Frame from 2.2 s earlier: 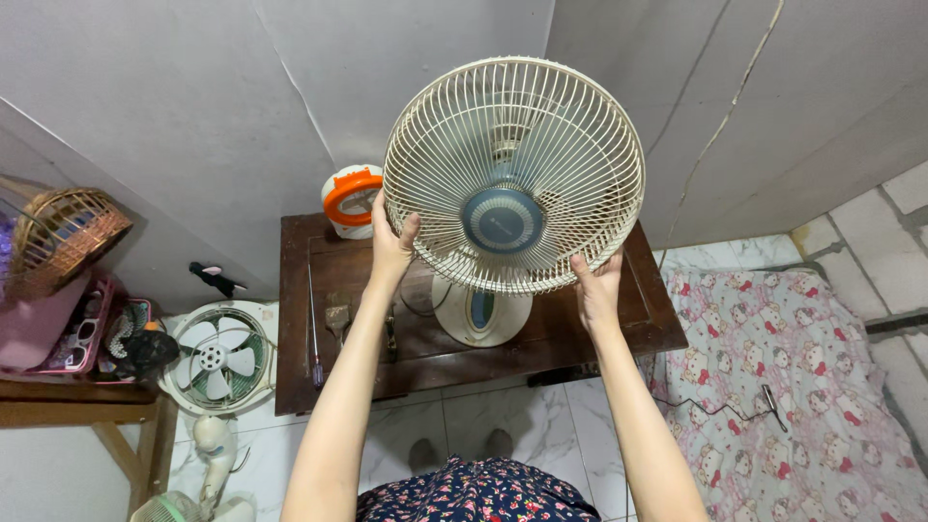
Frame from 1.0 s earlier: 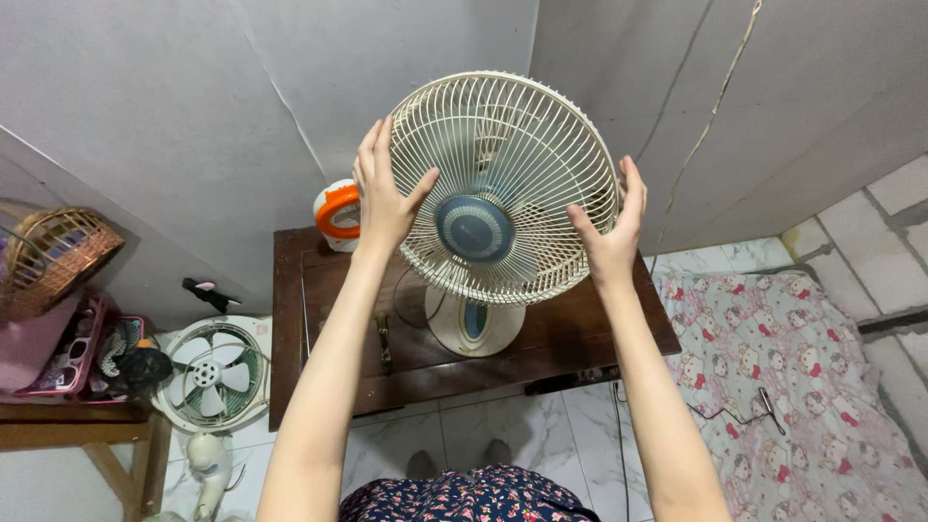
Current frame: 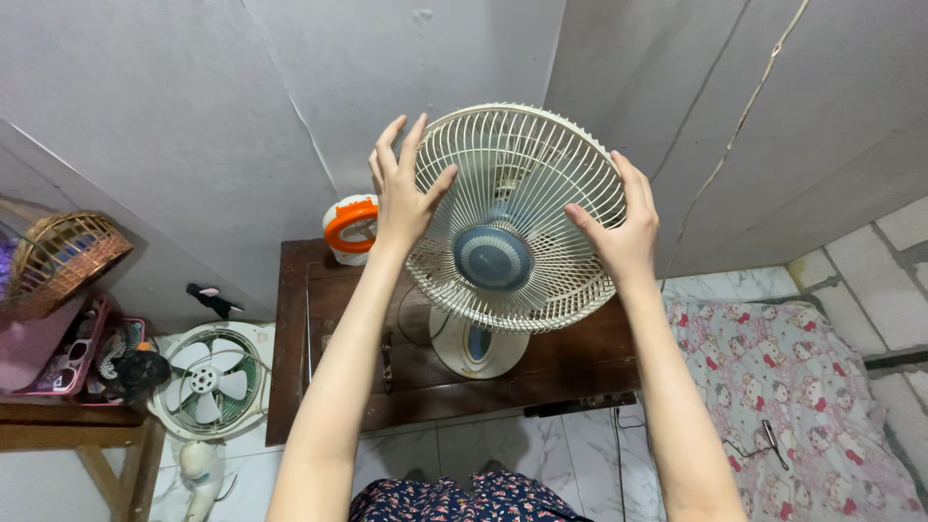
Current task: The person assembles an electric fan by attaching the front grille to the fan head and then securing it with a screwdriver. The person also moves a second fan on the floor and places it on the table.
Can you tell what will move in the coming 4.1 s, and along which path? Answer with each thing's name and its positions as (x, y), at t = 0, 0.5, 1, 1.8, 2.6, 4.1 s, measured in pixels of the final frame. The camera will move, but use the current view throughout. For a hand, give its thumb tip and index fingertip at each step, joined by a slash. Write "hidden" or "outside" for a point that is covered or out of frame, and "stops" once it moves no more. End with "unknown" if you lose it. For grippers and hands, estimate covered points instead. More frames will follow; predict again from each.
left hand: (460, 170)/(422, 120) (448, 231)/(396, 158) (450, 220)/(399, 160) (503, 196)/(459, 104) (518, 188)/(482, 104) (435, 255)/(377, 214)
right hand: (564, 207)/(616, 154) (570, 228)/(644, 170) (578, 210)/(632, 171) (520, 188)/(583, 109) (517, 177)/(568, 103) (583, 255)/(632, 230)

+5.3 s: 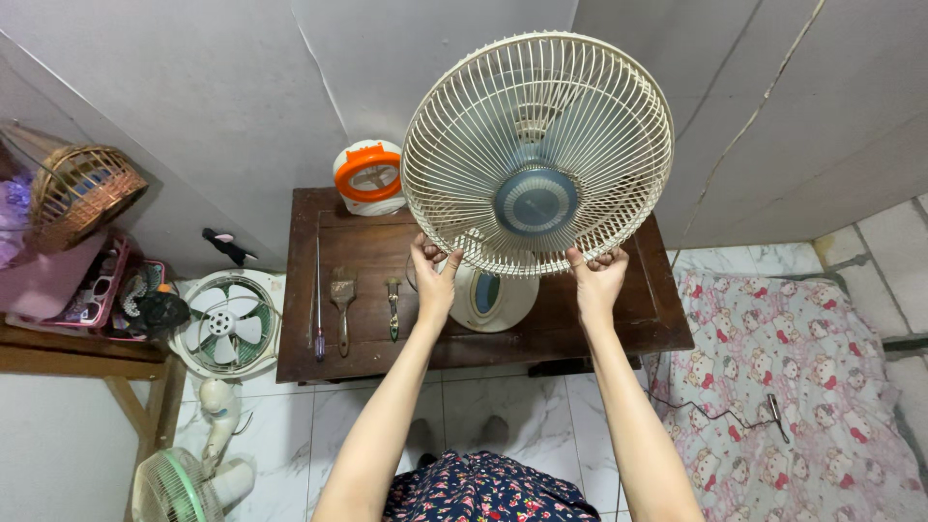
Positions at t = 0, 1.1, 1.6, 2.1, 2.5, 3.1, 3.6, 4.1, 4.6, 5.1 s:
left hand: (461, 252)/(428, 231) (493, 261)/(453, 237) (489, 276)/(450, 243) (439, 255)/(409, 216) (452, 247)/(415, 209) (438, 236)/(415, 211) (435, 230)/(411, 201) (404, 181)/(410, 166) stops
right hand: (572, 249)/(603, 244) (540, 260)/(554, 253) (539, 272)/(561, 256) (560, 267)/(565, 258) (510, 272)/(547, 258) (498, 275)/(540, 269) (504, 267)/(583, 264) (595, 218)/(654, 216) (598, 218)/(646, 219) (595, 226)/(643, 225)

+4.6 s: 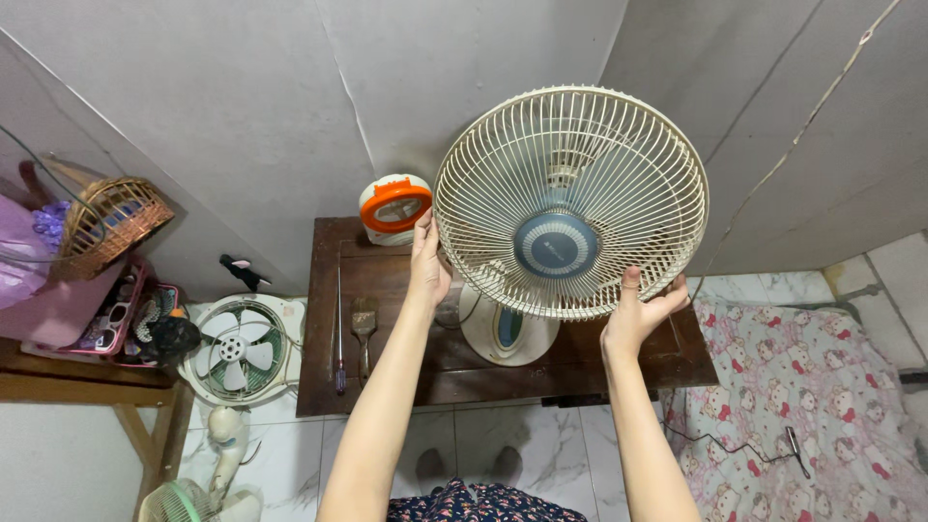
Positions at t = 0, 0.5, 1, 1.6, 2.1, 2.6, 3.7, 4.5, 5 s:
cream desk fan with blue hub: (566, 218) (563, 221) (559, 221) (557, 225) (556, 228) (558, 221) (563, 221) (574, 228) (571, 251)
left hand: (432, 221)/(437, 208) (431, 222)/(437, 210) (433, 247)/(436, 228) (436, 256)/(437, 240) (432, 257)/(432, 240) (430, 254)/(431, 236) (458, 242)/(437, 208) (476, 266)/(441, 234) (475, 298)/(432, 266)
right hand: (633, 267)/(677, 267) (630, 275)/(675, 273) (620, 277)/(687, 267) (602, 289)/(672, 271) (600, 295)/(675, 276) (612, 287)/(674, 263) (682, 265)/(683, 222) (694, 250)/(676, 212) (696, 261)/(670, 228)

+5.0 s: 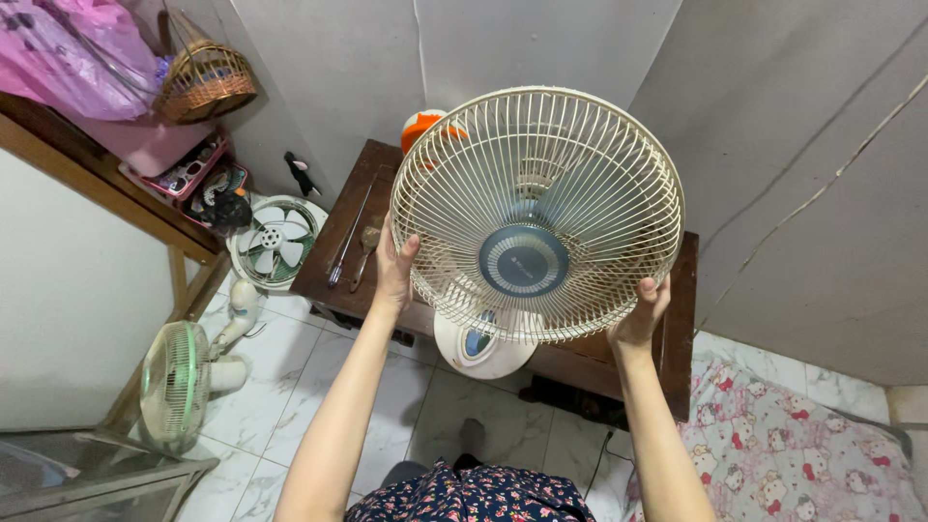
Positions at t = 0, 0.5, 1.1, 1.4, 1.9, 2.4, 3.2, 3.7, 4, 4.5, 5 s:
cream desk fan with blue hub: (531, 231) (500, 295) (327, 410) (198, 476) outside outside outside outside outside outside outside
left hand: (417, 238)/(402, 202) (392, 285)/(381, 247) (267, 378)/(267, 337) (174, 441)/(172, 395) outside/(47, 516) outside outside outside outside outside outside
right hand: (649, 282)/(648, 247) (632, 337)/(621, 298) (502, 390)/(504, 332) (419, 388)/(421, 336) (315, 405)/(316, 369) (227, 441)/(225, 399) (133, 480)/(122, 436) (134, 447)/(116, 453) (151, 444)/(134, 450) (159, 445)/(141, 449) (144, 443)/(126, 451)

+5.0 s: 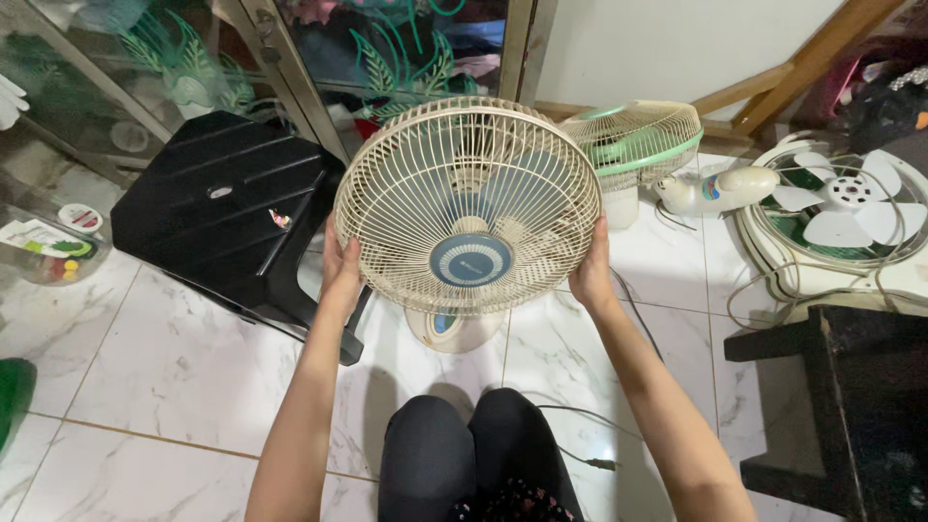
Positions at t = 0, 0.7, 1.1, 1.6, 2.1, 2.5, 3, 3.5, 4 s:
cream desk fan with blue hub: (468, 222) (458, 228) (457, 227) (459, 261) stops
left hand: (354, 241)/(341, 208) (346, 247)/(330, 214) (349, 252)/(310, 217) (404, 278)/(374, 240) (548, 319)/(559, 287) (610, 329)/(631, 287) (606, 310)/(625, 256) (614, 312)/(626, 239) (631, 285)/(637, 207)
right hand: (605, 219)/(579, 197) (589, 218)/(558, 204) (593, 226)/(572, 210) (591, 247)/(585, 222) (638, 274)/(637, 246) (687, 311)/(709, 275) (750, 328)/(792, 284) (798, 362)/(882, 306) (826, 335)/(916, 262)

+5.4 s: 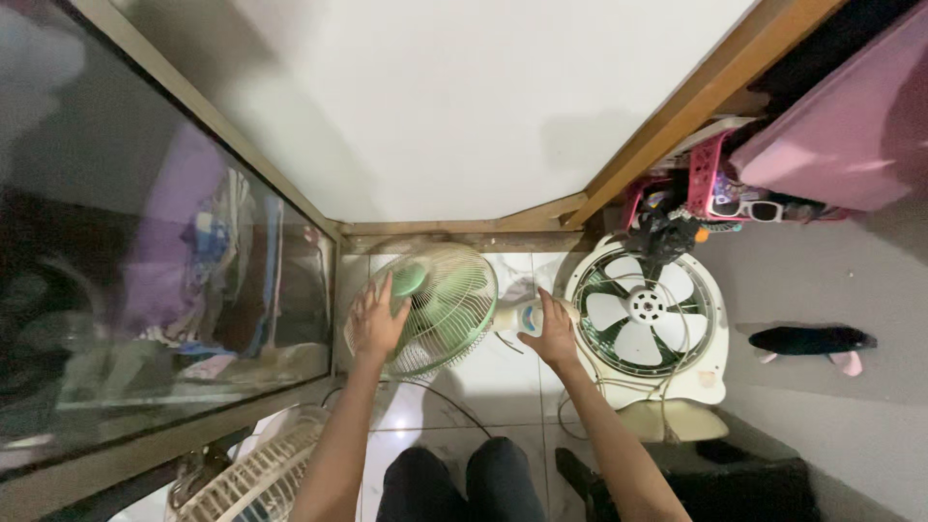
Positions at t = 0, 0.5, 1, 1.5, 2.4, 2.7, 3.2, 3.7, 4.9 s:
green-bladed fan: (435, 309) (437, 297) (443, 296) (440, 310) (483, 324) (531, 376) outside outside outside
left hand: (410, 300)/(387, 269) (393, 262)/(374, 255) (382, 260)/(391, 266) (370, 282)/(380, 294) (397, 277)/(396, 279) (431, 289)/(424, 280) (445, 353)/(443, 319) (511, 404)/(504, 350) outside
right hand: (520, 338)/(542, 288) (507, 326)/(517, 274) (513, 327)/(514, 308) (515, 338)/(517, 320) (581, 351)/(584, 324) (657, 402)/(661, 378) outside/(759, 513) outside outside

